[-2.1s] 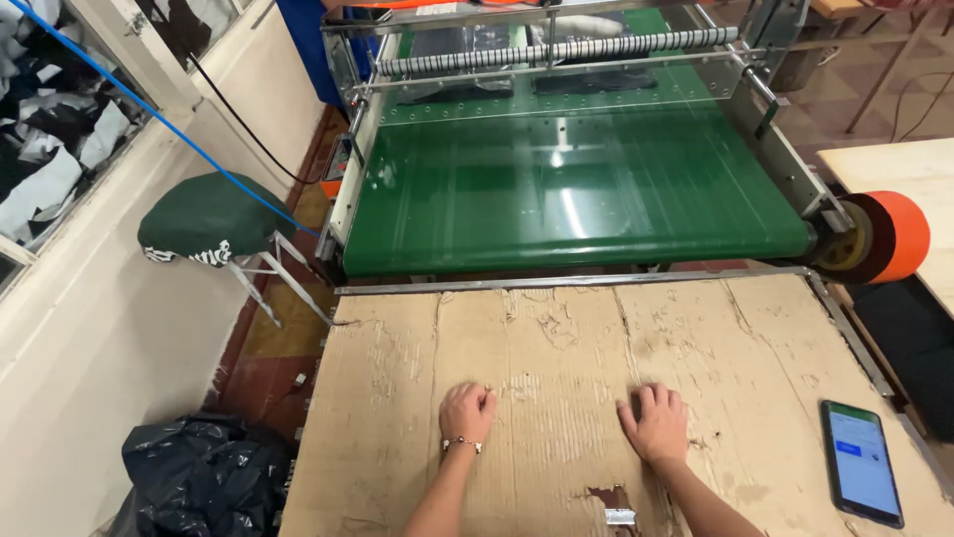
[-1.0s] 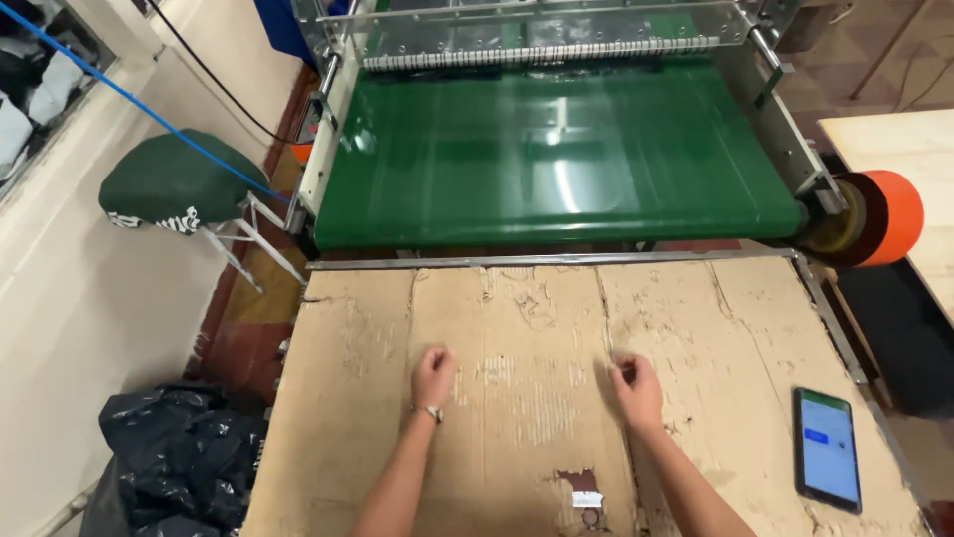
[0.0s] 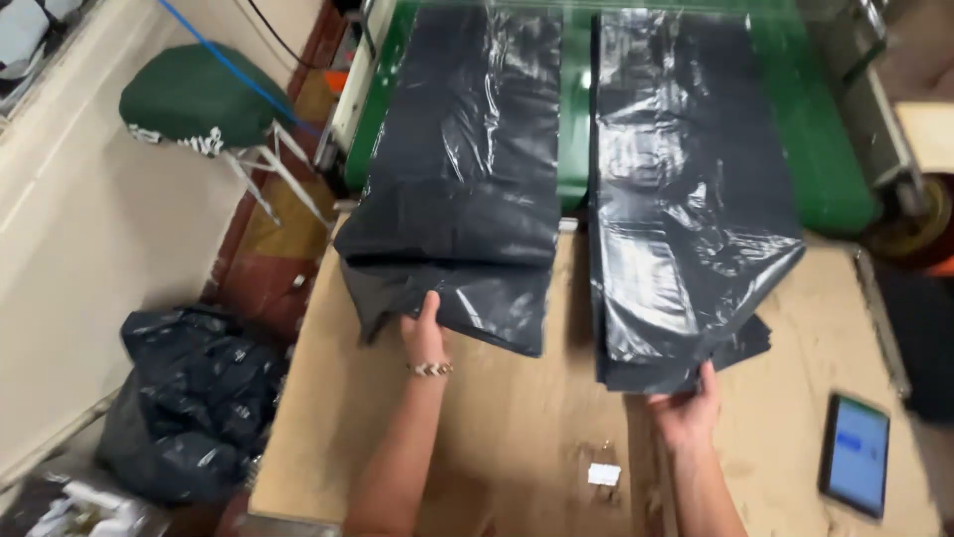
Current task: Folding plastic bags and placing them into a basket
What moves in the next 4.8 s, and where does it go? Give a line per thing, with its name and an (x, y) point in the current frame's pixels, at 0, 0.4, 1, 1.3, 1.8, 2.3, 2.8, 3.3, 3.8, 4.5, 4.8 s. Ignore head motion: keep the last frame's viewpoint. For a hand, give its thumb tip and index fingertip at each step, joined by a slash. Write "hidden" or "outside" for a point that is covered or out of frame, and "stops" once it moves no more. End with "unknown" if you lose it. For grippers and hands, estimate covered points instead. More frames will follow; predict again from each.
black plastic bag stack: (465, 179) (422, 355) (385, 423) (380, 433) (360, 464) outside (431, 394) (467, 329) (465, 319) (441, 382) (454, 403)
black plastic bag stack: (686, 201) (675, 268) stops
left hand: (432, 294)/(426, 291) outside (424, 448)/(447, 414) (403, 506)/(400, 508) outside/(404, 495) outside (244, 255)/(301, 251) (373, 326)/(362, 322) (453, 330)/(444, 300) (337, 305)/(347, 307) (372, 356)/(363, 340)
right hand: (703, 359)/(688, 344) (567, 417)/(551, 421) (526, 459)/(545, 422) (541, 444)/(561, 418) (508, 450)/(508, 422) outside (586, 317)/(587, 311) (549, 274)/(558, 269) (523, 261)/(531, 213) (533, 401)/(532, 401) (544, 452)/(540, 448)

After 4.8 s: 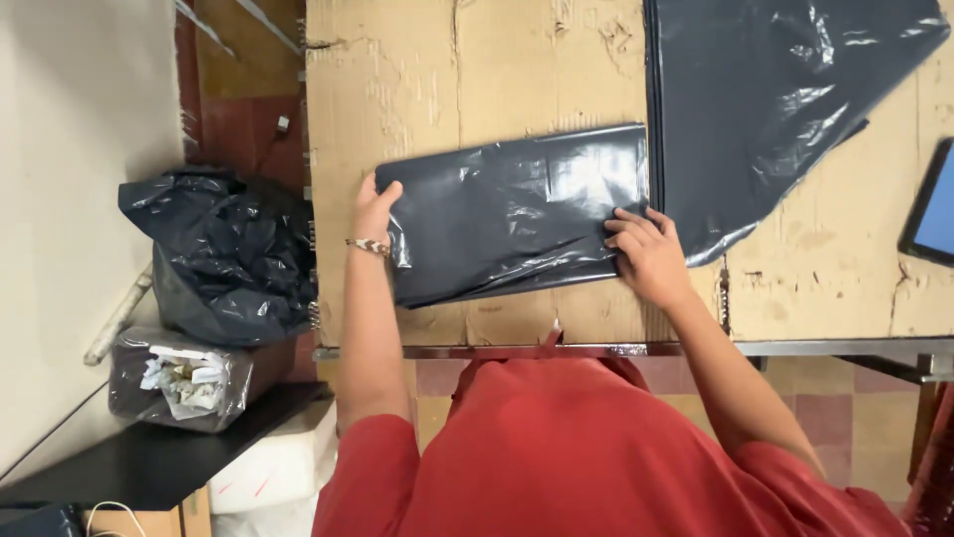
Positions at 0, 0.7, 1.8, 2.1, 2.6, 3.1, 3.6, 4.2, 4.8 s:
black plastic bag stack: (517, 213) (503, 216) (519, 257) (472, 269) stops
black plastic bag stack: (760, 104) (760, 104) (760, 104) (760, 104) (807, 30) (851, 17) (852, 67) outside (718, 141)
left hand: (404, 181)/(388, 165) (471, 228)/(435, 186) (436, 234)/(431, 244) (497, 226)/(476, 212) (709, 270)/(707, 209) (719, 274)/(694, 205) (651, 244)/(672, 218) (755, 526)/(793, 521) (609, 117)/(588, 121)
right hand: (614, 250)/(611, 247) (556, 193)/(582, 144) (615, 299)/(591, 296) (836, 182)/(835, 175) (940, 19)/(953, 17) outside outside outside (847, 53)/(860, 57)

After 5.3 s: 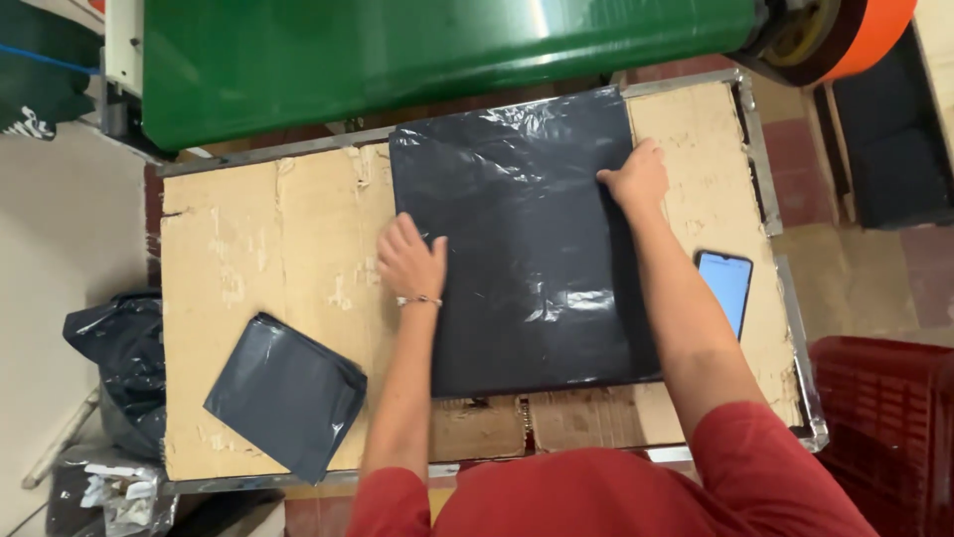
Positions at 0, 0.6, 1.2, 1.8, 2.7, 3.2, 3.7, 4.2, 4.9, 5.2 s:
black plastic bag stack: (286, 395) (286, 395) (286, 395) (286, 395) (286, 395) (286, 395) (286, 395) (286, 395) (301, 448) outside
black plastic bag stack: (525, 246) (526, 244) (532, 258) (529, 318) (546, 380) (576, 361) (594, 397) (303, 392) (313, 427) (486, 530)
left hand: (442, 243)/(402, 215) (544, 283)/(532, 250) (424, 222)/(468, 225) (427, 299)/(397, 276) (508, 340)/(513, 369) (515, 334)/(493, 335) (513, 421)/(504, 402) (253, 363)/(228, 360) (292, 418)/(292, 395) outside
right hand: (599, 175)/(640, 154) (592, 164)/(633, 134) (590, 195)/(602, 171) (662, 375)/(644, 358) (550, 468)/(544, 468) (613, 416)/(601, 416) (560, 397)/(567, 379) (322, 437)/(329, 438) (324, 457)/(342, 368) outside/(511, 518)

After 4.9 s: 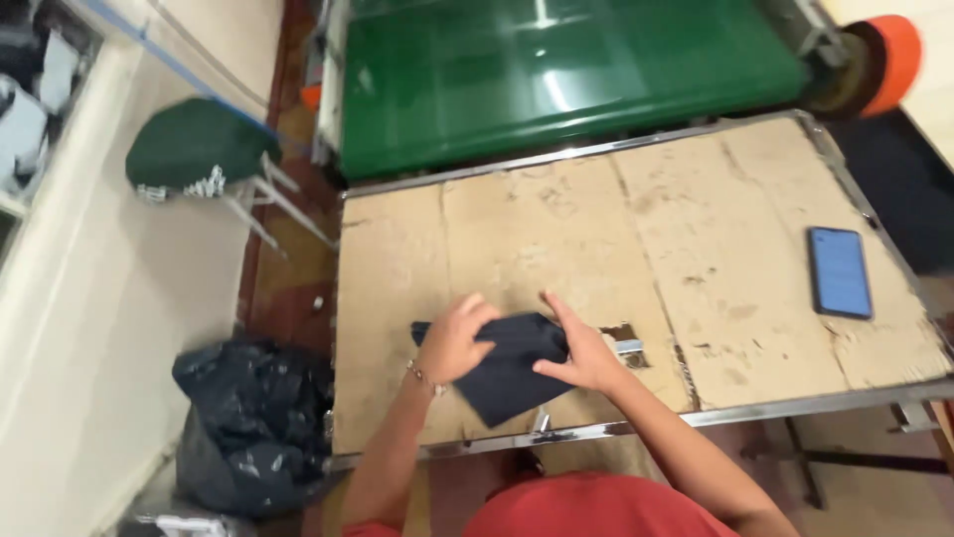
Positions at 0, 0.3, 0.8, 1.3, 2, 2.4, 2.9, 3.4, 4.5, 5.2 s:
black plastic bag stack: (504, 370) (751, 395) outside outside outside outside outside hidden hidden hidden
black plastic bag stack: (504, 362) (754, 387) outside outside outside outside outside hidden hidden hidden
left hand: (494, 345)/(501, 317) (745, 360)/(765, 323) outside outside outside outside outside (714, 498)/(699, 498) (521, 325)/(515, 319) (509, 298)/(507, 303)
right hand: (531, 372)/(546, 291) (757, 396)/(750, 367) outside outside outside outside outside outside (658, 307)/(670, 273) (654, 306)/(669, 276)

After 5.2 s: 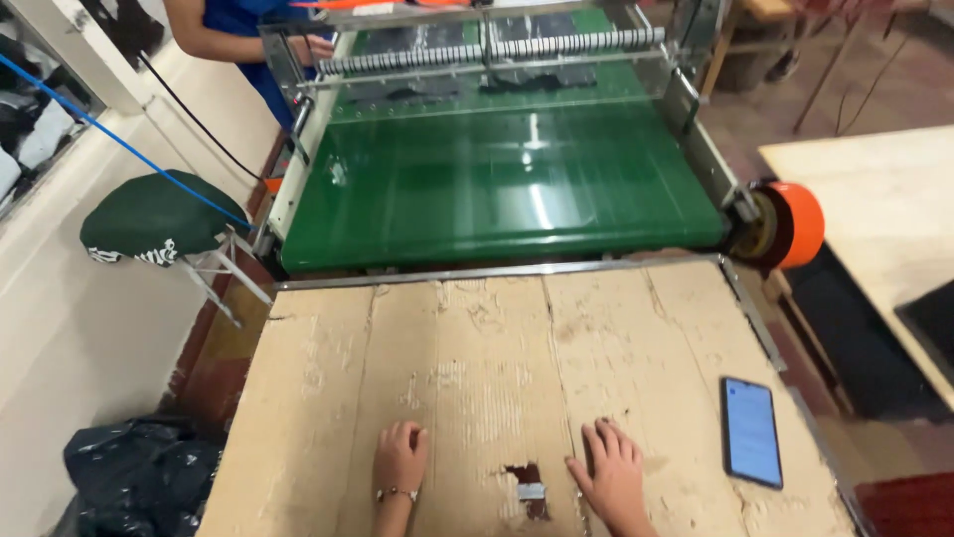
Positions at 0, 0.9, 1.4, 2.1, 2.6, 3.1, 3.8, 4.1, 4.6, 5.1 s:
black plastic bag stack: (410, 63) (410, 63) (410, 63) (410, 63) (410, 63) (410, 63) (410, 63) (410, 63) (410, 63) (390, 196)
black plastic bag stack: (537, 52) (537, 52) (537, 52) (537, 52) (537, 52) (537, 52) (537, 52) (537, 52) (537, 52) (545, 181)
left hand: (423, 432)/(420, 437) (419, 433)/(417, 438) (419, 433)/(417, 438) (417, 435)/(415, 441) (418, 434)/(415, 439) (419, 434)/(417, 439) (422, 424)/(422, 427) (422, 348)/(423, 352) (408, 290)/(417, 300) (374, 287)/(393, 288)
right hand: (568, 458)/(585, 425) (567, 457)/(584, 425) (570, 456)/(584, 426) (568, 459)/(585, 426) (568, 459)/(585, 427) (572, 456)/(585, 427) (579, 440)/(583, 423) (575, 340)/(577, 336) (579, 285)/(574, 289) (580, 271)/(575, 281)

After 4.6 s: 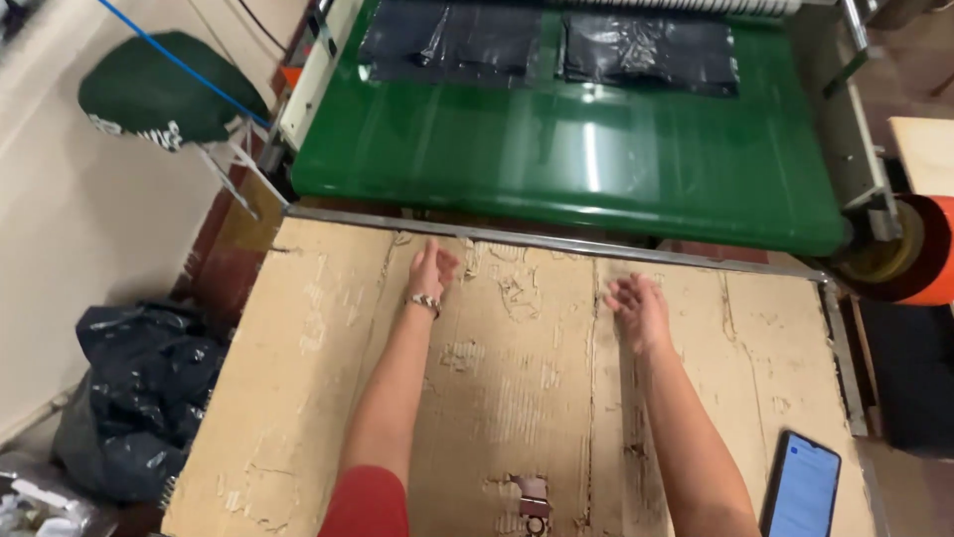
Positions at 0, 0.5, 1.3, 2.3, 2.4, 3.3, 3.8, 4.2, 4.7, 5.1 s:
black plastic bag stack: (452, 40) (433, 136) (359, 406) (306, 504) (342, 452) (417, 357) (403, 364) (389, 372) (347, 459) (345, 465)
black plastic bag stack: (648, 52) (647, 145) (638, 311) stops
left hand: (434, 237)/(442, 250) (394, 225)/(416, 227) outside/(275, 520) (136, 510)/(128, 465) (194, 395)/(180, 367) (331, 272)/(314, 260) (397, 355)/(391, 338) (303, 306)/(359, 318) (257, 422)/(242, 386) (270, 463)/(279, 442)
right hand: (640, 273)/(631, 274) (643, 251)/(633, 260) (489, 446)/(500, 435) (563, 527)/(546, 489) (534, 432)/(532, 413) (491, 297)/(525, 280) (498, 293)/(523, 281) (492, 356)/(497, 344) (486, 478)/(483, 456) (486, 502)/(477, 469)

